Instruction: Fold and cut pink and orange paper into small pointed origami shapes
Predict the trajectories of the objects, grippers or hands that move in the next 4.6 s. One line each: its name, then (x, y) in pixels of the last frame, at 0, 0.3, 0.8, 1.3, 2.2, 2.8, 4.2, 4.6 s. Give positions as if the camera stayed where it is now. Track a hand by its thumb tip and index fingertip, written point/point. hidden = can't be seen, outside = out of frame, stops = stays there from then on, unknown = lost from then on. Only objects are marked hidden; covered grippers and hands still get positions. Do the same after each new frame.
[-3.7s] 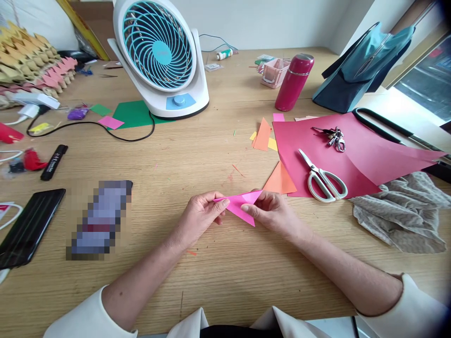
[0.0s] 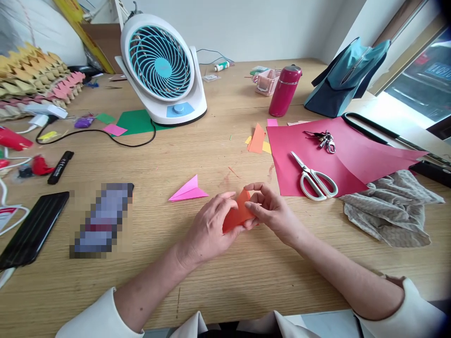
large orange folded paper triangle: (239, 210) (234, 216) (234, 222) (234, 220) (230, 216) (230, 213) (231, 211) (231, 217)
left hand: (239, 223)/(240, 211) (222, 208)/(229, 211) (226, 219)/(231, 219) (228, 214)/(229, 220) (223, 208)/(221, 216) (221, 205)/(217, 211) (225, 210)/(224, 212) (229, 215)/(229, 220)
right hand: (244, 202)/(246, 192) (248, 202)/(246, 196) (247, 213)/(247, 216) (249, 214)/(251, 215) (247, 207)/(251, 209) (247, 204)/(248, 196) (245, 203)/(251, 208) (240, 212)/(243, 214)

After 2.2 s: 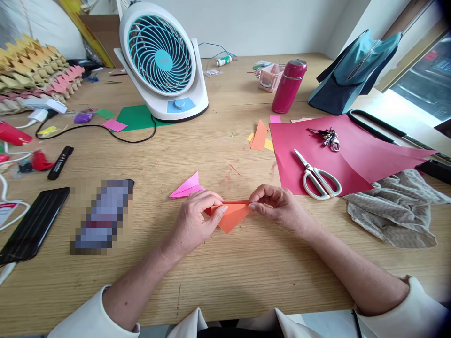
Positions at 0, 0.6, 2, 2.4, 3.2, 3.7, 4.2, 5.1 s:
large orange folded paper triangle: (232, 214) (232, 211) (233, 209) (232, 215) (230, 221) stops
left hand: (224, 205)/(222, 214) (222, 203)/(218, 209) (226, 207)/(225, 210) (231, 213)/(230, 218) (225, 214)/(227, 220) (229, 213)/(229, 221) (226, 211)/(225, 219) (226, 213)/(226, 219)
right hand: (249, 205)/(253, 207) (249, 202)/(250, 194) (247, 201)/(253, 206) (241, 210)/(245, 213) (241, 209)/(247, 214) (240, 212)/(242, 214) (239, 211)/(244, 215) (239, 215)/(243, 216)

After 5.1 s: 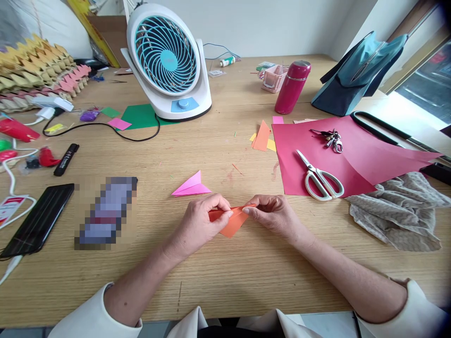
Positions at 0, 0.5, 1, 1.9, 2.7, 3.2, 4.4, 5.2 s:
left hand: (227, 211)/(227, 217) (227, 210)/(227, 215) (230, 212)/(228, 217) (229, 211)/(227, 216) (230, 212)/(227, 211) (228, 212)/(228, 220) (228, 242)/(238, 224) (238, 242)/(238, 221)
right hand: (241, 213)/(245, 215) (245, 205)/(248, 217) (241, 211)/(243, 215) (244, 206)/(240, 216) (244, 207)/(247, 216) (252, 213)/(254, 219) (252, 224)/(243, 221) (257, 229)/(246, 221)

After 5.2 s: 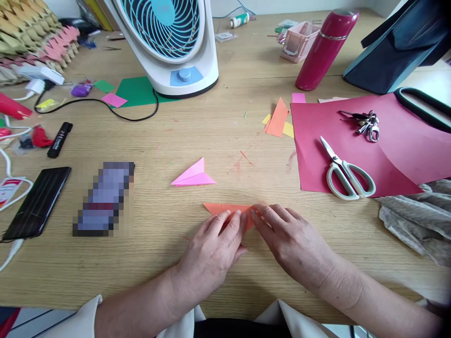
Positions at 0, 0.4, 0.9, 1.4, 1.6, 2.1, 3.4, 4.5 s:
large orange folded paper triangle: (236, 212) (236, 217) (243, 217) (252, 212) (250, 215) (244, 231) (253, 208) (255, 198)
left hand: (244, 241)/(244, 218) (228, 248)/(228, 225) (239, 240)/(237, 222) (255, 256)/(258, 214) (246, 231)/(254, 213) (242, 221)/(246, 218) (252, 208)/(249, 205) (250, 201)/(243, 209)
right hand: (267, 229)/(253, 219) (280, 226)/(272, 228) (279, 224)/(272, 226) (279, 223)/(273, 224) (265, 215)/(266, 214) (257, 219)/(262, 219) (258, 215)/(274, 223) (259, 211)/(266, 205)

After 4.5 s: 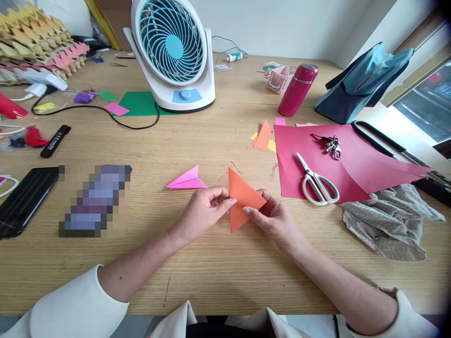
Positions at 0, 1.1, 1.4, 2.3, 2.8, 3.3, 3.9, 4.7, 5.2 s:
large orange folded paper triangle: (242, 198) (236, 216) (235, 216) (237, 217) (237, 218) (238, 218) (239, 210) (243, 221) (243, 205)
left hand: (238, 201)/(231, 209) (236, 205)/(239, 208) (239, 203)/(239, 210) (238, 202)/(240, 210) (237, 202)/(242, 203) (242, 212)/(244, 199) (237, 209)/(241, 191) (242, 218)/(244, 209) (241, 209)/(235, 211)
right hand: (244, 207)/(251, 205) (244, 210)/(246, 210) (247, 213)/(245, 210) (252, 216)/(239, 215) (252, 213)/(236, 212) (252, 212)/(235, 212) (253, 209)/(241, 195) (242, 205)/(246, 211) (256, 191)/(248, 193)

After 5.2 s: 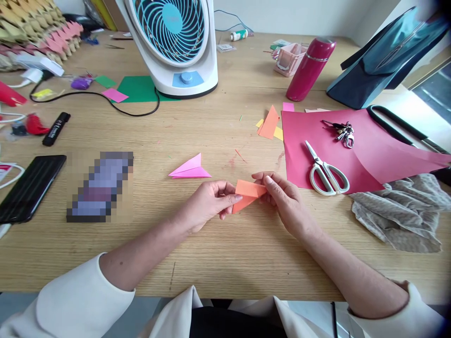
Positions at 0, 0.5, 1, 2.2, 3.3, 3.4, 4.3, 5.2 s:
large orange folded paper triangle: (247, 193) (244, 181) (237, 186) (230, 185) (231, 185) (231, 185) (232, 186) (240, 182)
right hand: (262, 179)/(253, 182) (237, 202)/(239, 212) (250, 202)/(255, 210) (246, 197)/(248, 199) (248, 195)/(254, 202) (248, 194)/(253, 202) (248, 194)/(252, 200) (252, 188)/(259, 198)

